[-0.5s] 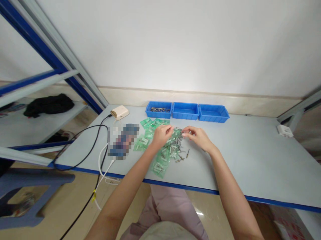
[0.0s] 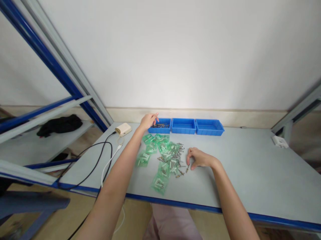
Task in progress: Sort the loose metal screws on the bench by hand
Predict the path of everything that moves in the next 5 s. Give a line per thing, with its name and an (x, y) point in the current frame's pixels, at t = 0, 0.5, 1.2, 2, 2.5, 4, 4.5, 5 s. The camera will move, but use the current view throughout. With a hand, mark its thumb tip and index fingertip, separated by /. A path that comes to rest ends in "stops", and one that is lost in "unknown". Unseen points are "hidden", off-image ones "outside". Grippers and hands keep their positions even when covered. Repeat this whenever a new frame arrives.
metal screw: (188, 167) (185, 150) (178, 146) (179, 148) (179, 148) (180, 148) (159, 123) hidden
metal screw: hidden hidden hidden hidden hidden hidden (185, 169) (182, 153)
left hand: (159, 113)/(159, 123) (183, 152)/(182, 147) (176, 148)/(176, 149) (177, 149)/(176, 148) (177, 148)/(175, 151) (179, 151)/(178, 152) (160, 122)/(159, 127) (181, 152)/(182, 148)
right hand: (192, 171)/(188, 165) (187, 152)/(187, 152) (181, 146)/(179, 148) (179, 147)/(180, 151) (179, 148)/(180, 151) (179, 149)/(179, 155) (185, 170)/(186, 166) (183, 156)/(183, 158)

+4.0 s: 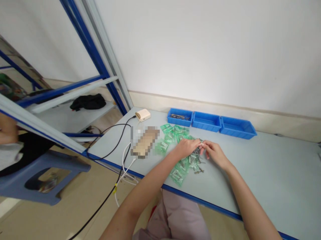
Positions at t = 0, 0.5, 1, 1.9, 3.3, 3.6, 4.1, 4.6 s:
metal screw: (201, 143) (181, 114) hidden hidden hidden hidden hidden hidden
metal screw: hidden (203, 165) (204, 148) (201, 141) stops
left hand: (200, 146)/(196, 146) (183, 112)/(180, 117) (205, 147)/(204, 143) (201, 145)/(197, 144) (205, 149)/(200, 146) (202, 145)/(198, 146) (203, 145)/(198, 144) (202, 145)/(196, 146)
right hand: (201, 144)/(199, 150) (203, 166)/(205, 162) (204, 151)/(203, 154) (202, 143)/(201, 151) (203, 143)/(205, 149) (203, 143)/(203, 145) stops

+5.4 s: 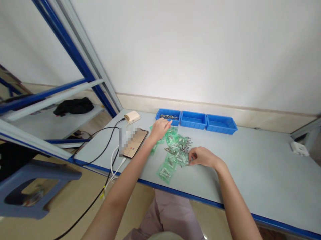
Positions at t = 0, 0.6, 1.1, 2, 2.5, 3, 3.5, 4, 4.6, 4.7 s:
metal screw: (190, 163) (192, 142) (190, 140) (191, 142) (192, 141) (189, 141) (188, 139) (187, 138) (189, 140) (189, 140)
left hand: (171, 122)/(169, 130) (191, 143)/(188, 144) (189, 143)/(187, 142) (190, 142)/(188, 143) (190, 143)/(189, 143) (187, 141)/(186, 142) stops
right hand: (190, 164)/(190, 163) (192, 142)/(192, 142) (192, 140)/(191, 141) (191, 140)/(193, 145) (193, 140)/(193, 144) (191, 146)/(192, 145) (195, 162)/(197, 164) (187, 136)/(189, 136) (189, 140)/(190, 141) (189, 140)/(189, 141)

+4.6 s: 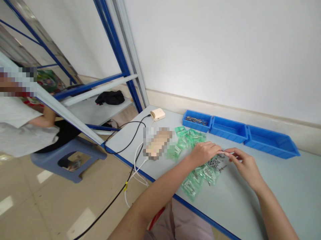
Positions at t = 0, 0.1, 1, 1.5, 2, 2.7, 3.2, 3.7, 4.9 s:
left hand: (223, 153)/(218, 151) (223, 152)/(217, 151) (223, 153)/(219, 150) (224, 154)/(218, 152) (220, 149)/(214, 149) (221, 150)/(219, 149) (220, 155)/(217, 154) (219, 155)/(216, 155) (215, 147)/(212, 148)
right hand: (225, 152)/(223, 153) (224, 153)/(222, 152) (226, 153)/(226, 154) (226, 153)/(224, 153) (228, 152)/(224, 150) (221, 162)/(220, 162) (225, 162)/(221, 161) (223, 159)/(219, 158) (228, 158)/(227, 155)

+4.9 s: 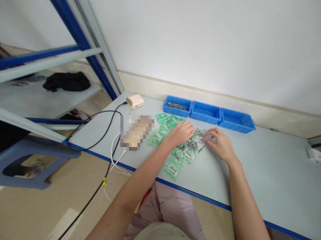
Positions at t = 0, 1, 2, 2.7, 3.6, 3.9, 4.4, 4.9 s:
metal screw: hidden (203, 137) (202, 134) (202, 133) (199, 135) (200, 135) (199, 136) (174, 121)
left hand: (194, 131)/(191, 132) (203, 141)/(200, 136) (200, 136)/(197, 136) (200, 137)/(200, 135) (202, 137)/(197, 136) (201, 138)/(197, 137) (199, 137)/(195, 137) (172, 96)/(168, 99)
right hand: (205, 139)/(204, 137) (202, 137)/(204, 132) (205, 135)/(204, 135) (206, 132)/(206, 138) (205, 135)/(205, 136) (204, 136)/(204, 136) (205, 134)/(204, 140) (196, 144)/(196, 140)

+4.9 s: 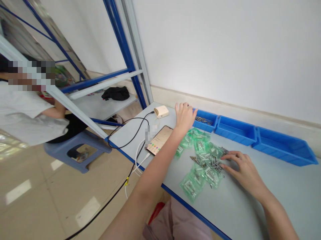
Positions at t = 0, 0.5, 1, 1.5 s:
metal screw: (198, 135) (174, 119) (174, 119) (179, 112)
left hand: (198, 109)/(193, 111) (148, 149)/(144, 141) (172, 121)/(173, 119) (179, 112)/(179, 113)
right hand: (221, 163)/(221, 159) (223, 165)/(222, 166) stops

